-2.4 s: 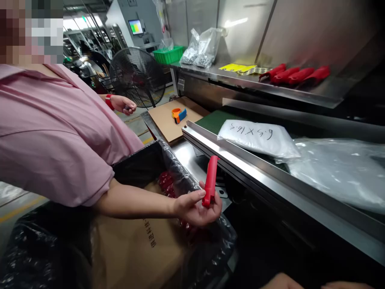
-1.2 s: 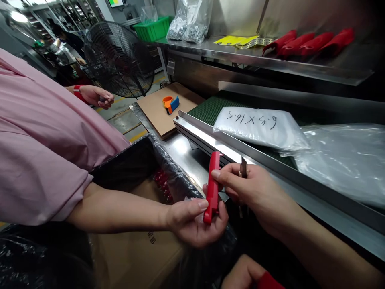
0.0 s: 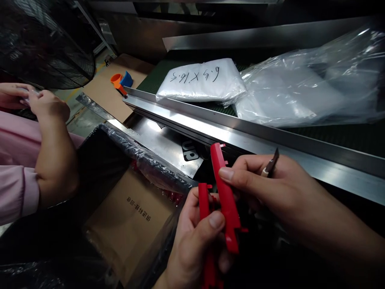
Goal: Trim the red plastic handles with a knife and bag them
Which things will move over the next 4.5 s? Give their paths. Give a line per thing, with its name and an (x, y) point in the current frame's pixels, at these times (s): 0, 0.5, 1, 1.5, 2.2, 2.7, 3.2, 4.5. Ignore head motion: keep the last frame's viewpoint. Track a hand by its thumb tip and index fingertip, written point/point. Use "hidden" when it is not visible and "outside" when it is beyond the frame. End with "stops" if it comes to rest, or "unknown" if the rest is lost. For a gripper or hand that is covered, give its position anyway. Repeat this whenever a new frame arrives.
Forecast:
red plastic handle: (226, 197) (226, 198) (224, 197) (221, 193) (216, 193) (211, 191) (206, 184) (203, 183)
red plastic handle: (208, 235) (210, 236) (208, 235) (206, 235) (199, 225) (198, 228) (194, 230) (192, 231)
small trimming knife: (266, 170) (266, 170) (266, 172) (264, 175) (271, 184) (274, 187) (276, 199) (277, 211)
left hand: (219, 208)/(219, 201) (221, 205)/(221, 200) (220, 205)/(219, 200) (222, 208)/(217, 198) (217, 211)/(216, 195) (215, 207)/(210, 194) (207, 199)/(206, 193) (200, 193)/(198, 190)
right hand: (216, 178)/(236, 198) (218, 174)/(238, 194) (217, 177)/(235, 198) (216, 177)/(235, 201) (223, 184)/(210, 185) (225, 189)/(215, 185) (225, 198)/(217, 200) (229, 206)/(229, 215)

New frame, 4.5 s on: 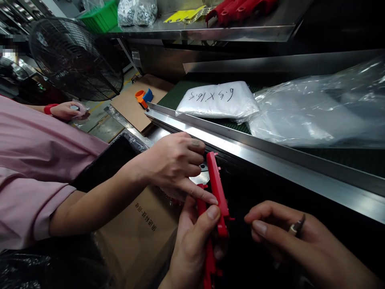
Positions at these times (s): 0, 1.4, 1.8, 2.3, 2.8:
red plastic handle: (218, 193) (223, 203) (223, 204) (222, 203) (242, 209)
red plastic handle: (208, 238) (212, 246) (212, 247) (212, 244) (225, 242)
small trimming knife: (295, 230) (281, 228) (281, 228) (278, 226) (301, 237)
left hand: (217, 202)/(213, 200) (222, 217)/(215, 203) (222, 215)/(214, 204) (226, 219)/(214, 208) (249, 234)/(231, 215)
right hand: (244, 218)/(244, 229) (234, 216)/(230, 227) (231, 215)/(231, 227) (233, 217)/(230, 226) (252, 230)/(251, 241)

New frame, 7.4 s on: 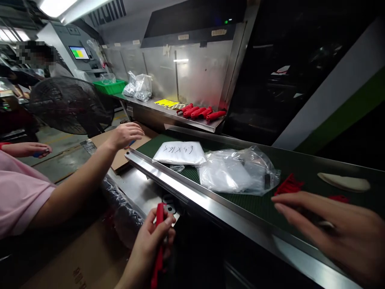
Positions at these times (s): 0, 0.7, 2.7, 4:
red plastic handle: (158, 245) (154, 266) outside outside
small trimming knife: (325, 225) (183, 166) hidden outside
left hand: (175, 214)/(170, 218) (164, 239)/(167, 233) (238, 270)/(237, 261) outside
right hand: (279, 212)/(272, 202) (180, 171)/(183, 165) unknown

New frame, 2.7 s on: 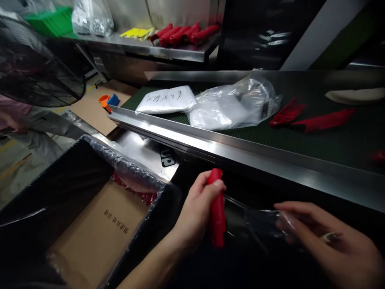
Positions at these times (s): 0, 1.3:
red plastic handle: (217, 208) (243, 231)
left hand: (222, 181)/(223, 177) (254, 196)/(252, 198)

